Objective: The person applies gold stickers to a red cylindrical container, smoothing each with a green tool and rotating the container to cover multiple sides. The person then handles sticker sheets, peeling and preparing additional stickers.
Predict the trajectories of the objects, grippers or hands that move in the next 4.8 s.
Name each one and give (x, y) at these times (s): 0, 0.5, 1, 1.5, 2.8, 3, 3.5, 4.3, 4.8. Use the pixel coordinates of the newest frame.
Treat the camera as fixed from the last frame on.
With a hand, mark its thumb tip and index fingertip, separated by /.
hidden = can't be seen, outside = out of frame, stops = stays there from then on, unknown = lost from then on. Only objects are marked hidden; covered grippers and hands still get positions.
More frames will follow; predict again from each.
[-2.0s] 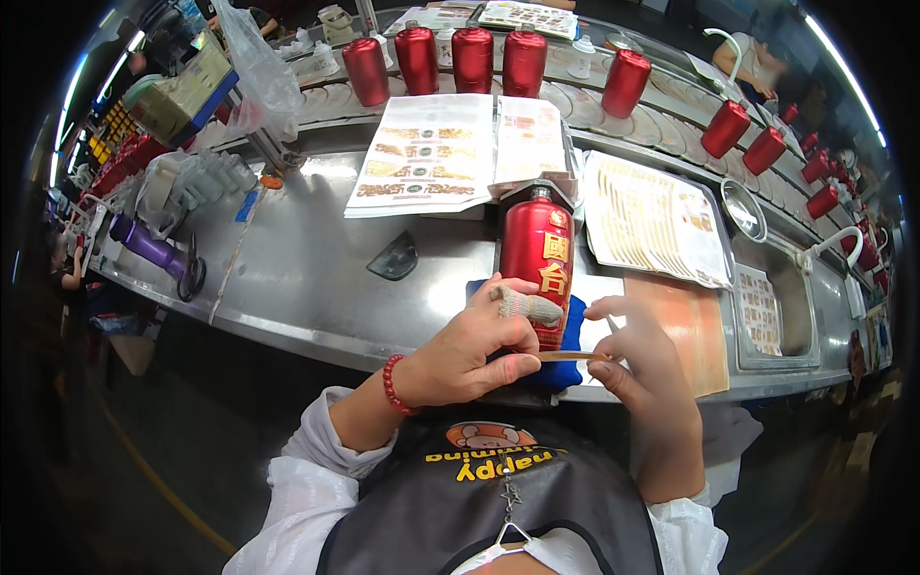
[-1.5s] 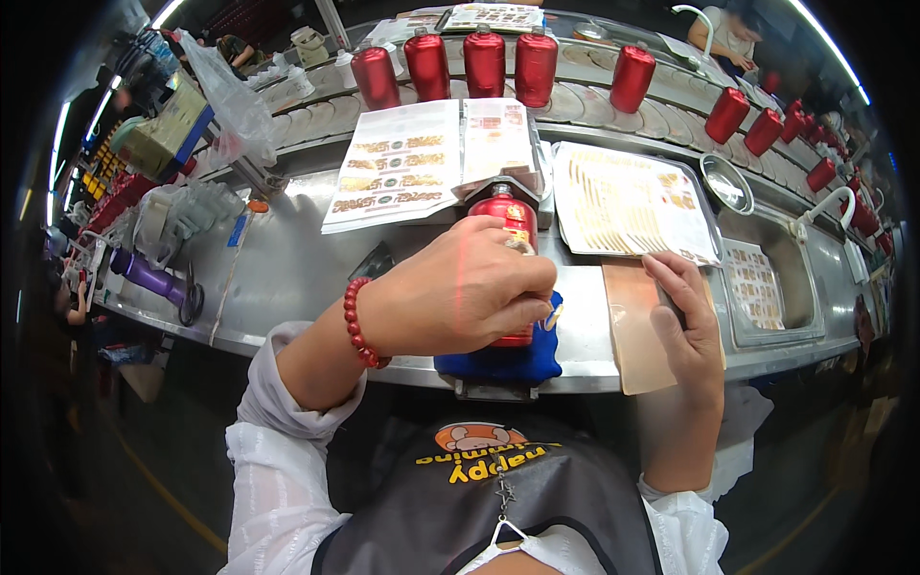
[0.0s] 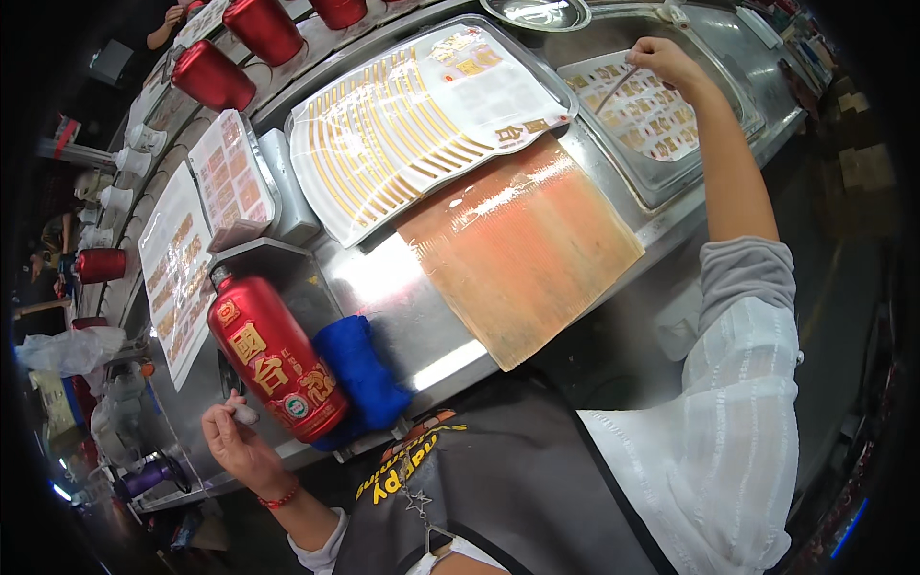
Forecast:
thin gold sticker strip: (615, 89) (576, 128) (482, 228) (309, 430) (333, 406) (333, 407) (335, 409) (336, 406) (338, 402)
dark green scraper: hidden hidden (569, 43) (356, 410) hidden hidden hidden hidden hidden
left hand: (215, 415)/(229, 412) (241, 415)/(247, 412) (207, 425)/(215, 409) (316, 462)/(304, 440) (307, 420)/(318, 416) (312, 423)/(315, 419) (312, 424)/(315, 423) (312, 420)/(314, 419) (317, 416)/(317, 415)
right hand: (622, 56)/(629, 62) (608, 118)/(614, 112) (529, 72)/(541, 63) (338, 425)/(333, 417) (353, 399)/(365, 388) (354, 401)/(366, 389) (356, 401)/(373, 390) (358, 397)/(371, 386) (357, 393)/(373, 384)

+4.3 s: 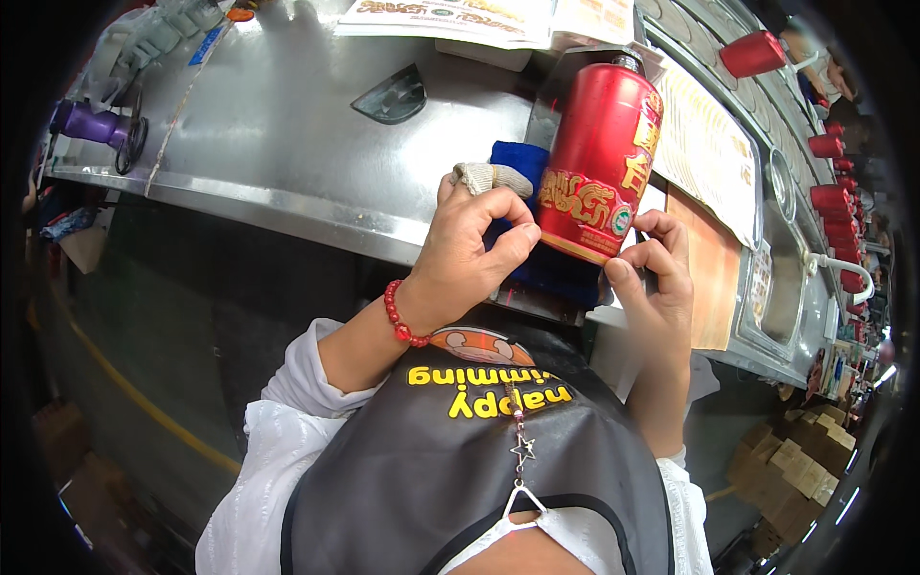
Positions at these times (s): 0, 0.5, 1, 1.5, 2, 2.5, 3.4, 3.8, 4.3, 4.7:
thin gold sticker strip: (572, 249) (578, 249) (574, 250) (571, 246) (577, 247) (587, 253) (604, 263) (582, 254) (599, 261) (595, 262)
dark green scraper: hidden hidden (644, 243) hidden hidden hidden hidden hidden (665, 289) (667, 293)
left hand: (534, 235)/(522, 234) (536, 236)/(523, 233) (532, 236)/(521, 234) (516, 229)/(519, 221) (507, 264)/(533, 234) (555, 286)/(592, 287) (546, 280)/(580, 287) (554, 248)/(575, 229) (536, 276)/(565, 283) (523, 271)/(549, 281)
right hand: (603, 265)/(617, 268) (608, 261)/(621, 268) (603, 263)/(618, 269) (605, 260)/(621, 271) (606, 263)/(624, 268) (602, 267)/(610, 266) (627, 267)/(622, 280) (610, 276)/(617, 281) (633, 285)/(641, 289) (638, 288)/(644, 292)

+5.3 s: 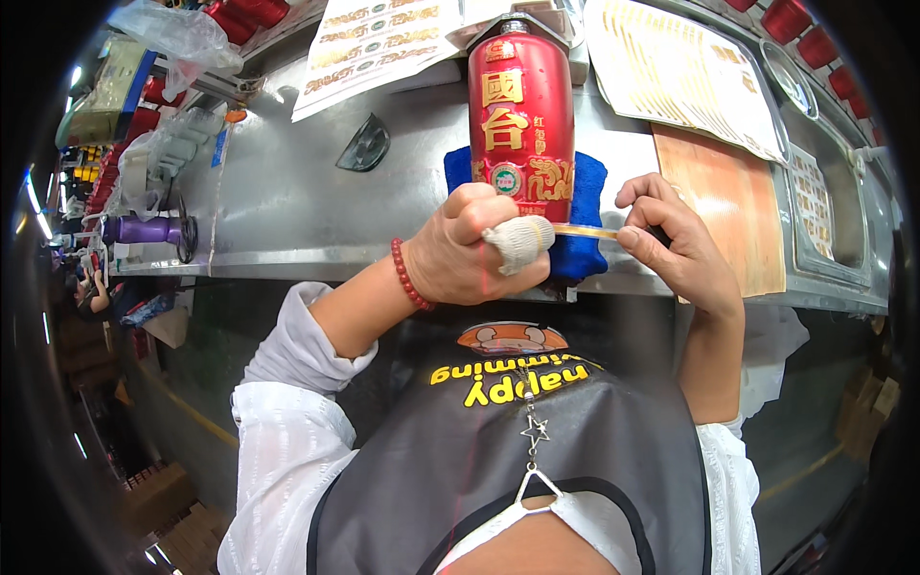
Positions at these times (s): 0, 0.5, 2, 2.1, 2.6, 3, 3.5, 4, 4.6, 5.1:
thin gold sticker strip: (578, 230) (558, 227) (546, 227) (546, 228) (561, 227) (558, 226) (545, 227) (531, 228) (522, 230) (521, 229)
dark green scraper: (657, 236) (645, 226) (627, 225) (626, 225) (622, 225) (615, 222) (615, 223) (601, 245) (604, 245) (591, 267)
left hand: (515, 250)/(532, 257) (497, 255)/(517, 258) (495, 250)/(517, 265) (498, 251)/(521, 264) (506, 253)/(529, 259) (505, 253)/(530, 259) (528, 254)/(561, 258) (515, 222)/(476, 145) (539, 249)/(493, 136) (531, 239)/(488, 141)
right hand: (618, 241)/(633, 238) (607, 231)/(625, 236) (586, 231)/(608, 229) (584, 230)/(608, 228) (580, 226)/(605, 224) (575, 222)/(598, 221) (579, 221)/(593, 218) (559, 240)/(578, 233) (568, 239)/(577, 222) (586, 249)/(578, 224)

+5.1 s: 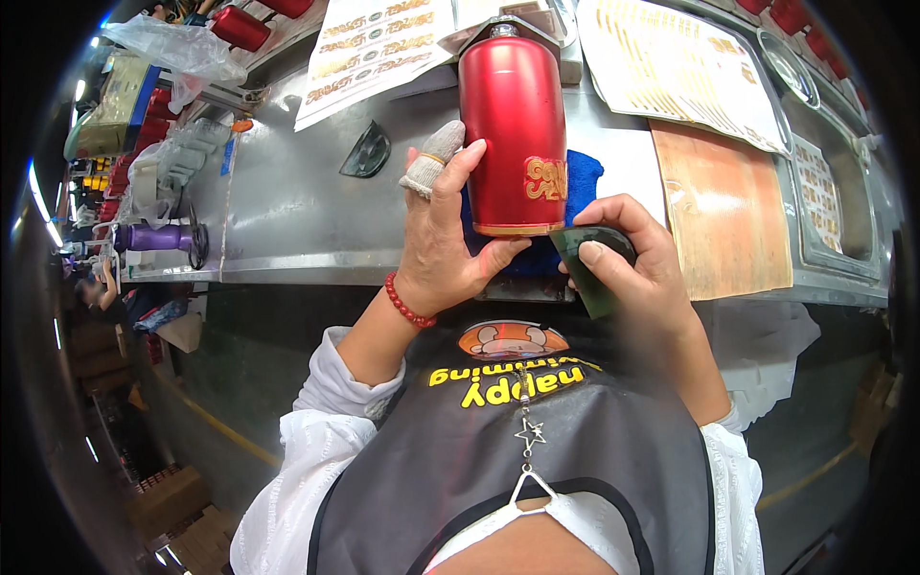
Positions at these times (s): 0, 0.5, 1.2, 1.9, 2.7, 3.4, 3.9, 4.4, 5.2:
thin gold sticker strip: (517, 230) (518, 253) (523, 228) (539, 228) (518, 228) (525, 230) stops
dark green scraper: (589, 266) (601, 215) (610, 225) (617, 234) (615, 236) hidden hidden hidden hidden
left hand: (530, 240)/(482, 145) (512, 239)/(524, 231) (519, 242)/(512, 157) (509, 223)/(501, 151) (515, 241)/(460, 153) (517, 218)/(460, 134) stops
right hand: (583, 248)/(576, 224) (584, 269)/(573, 233) (564, 234)/(574, 236) (572, 231)/(583, 230) (573, 232)/(581, 229) (572, 269)/(536, 225) stops

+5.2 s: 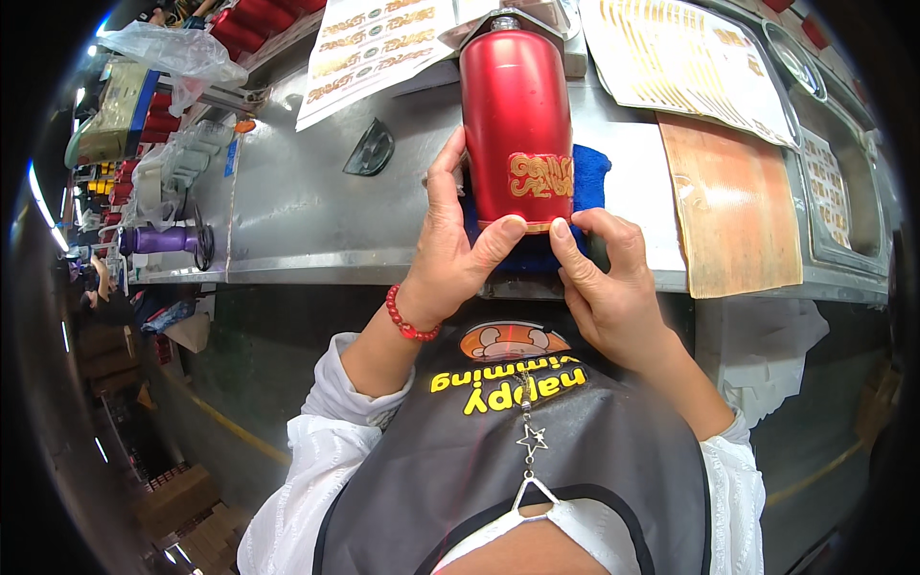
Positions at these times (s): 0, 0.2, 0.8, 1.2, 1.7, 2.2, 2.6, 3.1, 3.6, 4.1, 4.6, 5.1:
thin gold sticker strip: (536, 227) (497, 225) (541, 225) (536, 225) (540, 224) (523, 226) (532, 225) (522, 224) (533, 227) (534, 227) stops
left hand: (523, 218)/(463, 132) (542, 223)/(473, 128) (535, 224)/(465, 133) (515, 217)/(463, 136) (526, 216)/(465, 132) (549, 237)/(509, 148) (503, 208)/(492, 157) (517, 235)/(527, 196) (517, 241)/(513, 231) (531, 243)/(528, 233) (512, 210)/(472, 142) (525, 223)/(474, 138)

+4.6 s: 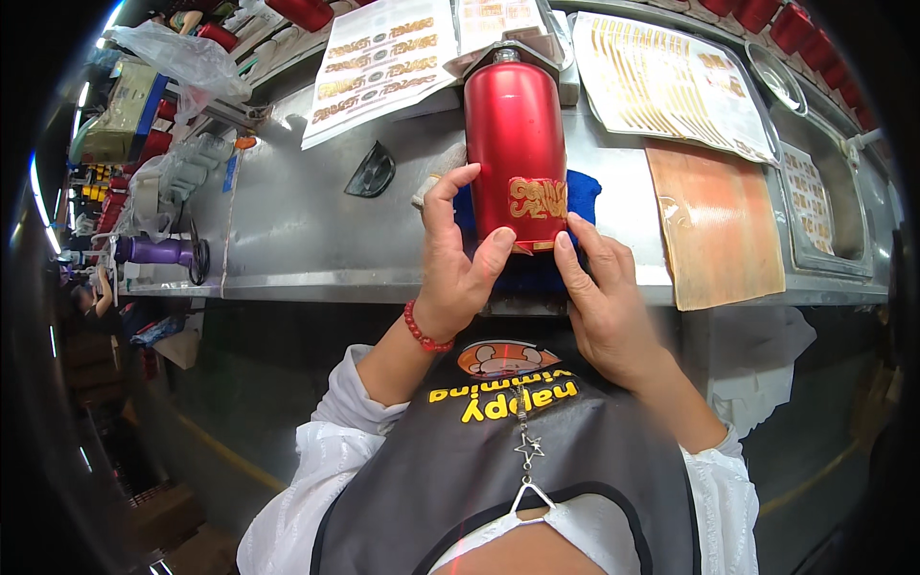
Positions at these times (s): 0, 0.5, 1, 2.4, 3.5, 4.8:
thin gold sticker strip: (530, 246) (535, 245) (529, 244) (516, 241) (511, 244) (535, 244)
left hand: (509, 231)/(473, 167) (522, 243)/(475, 162) (522, 248)/(465, 165) (522, 244)/(484, 168) (509, 247)/(466, 172) (527, 244)/(465, 157)
right hand: (580, 288)/(558, 236) (578, 287)/(557, 234) (578, 287)/(555, 234) (562, 234)/(572, 225) (562, 235)/(570, 232) (569, 239)/(571, 228)

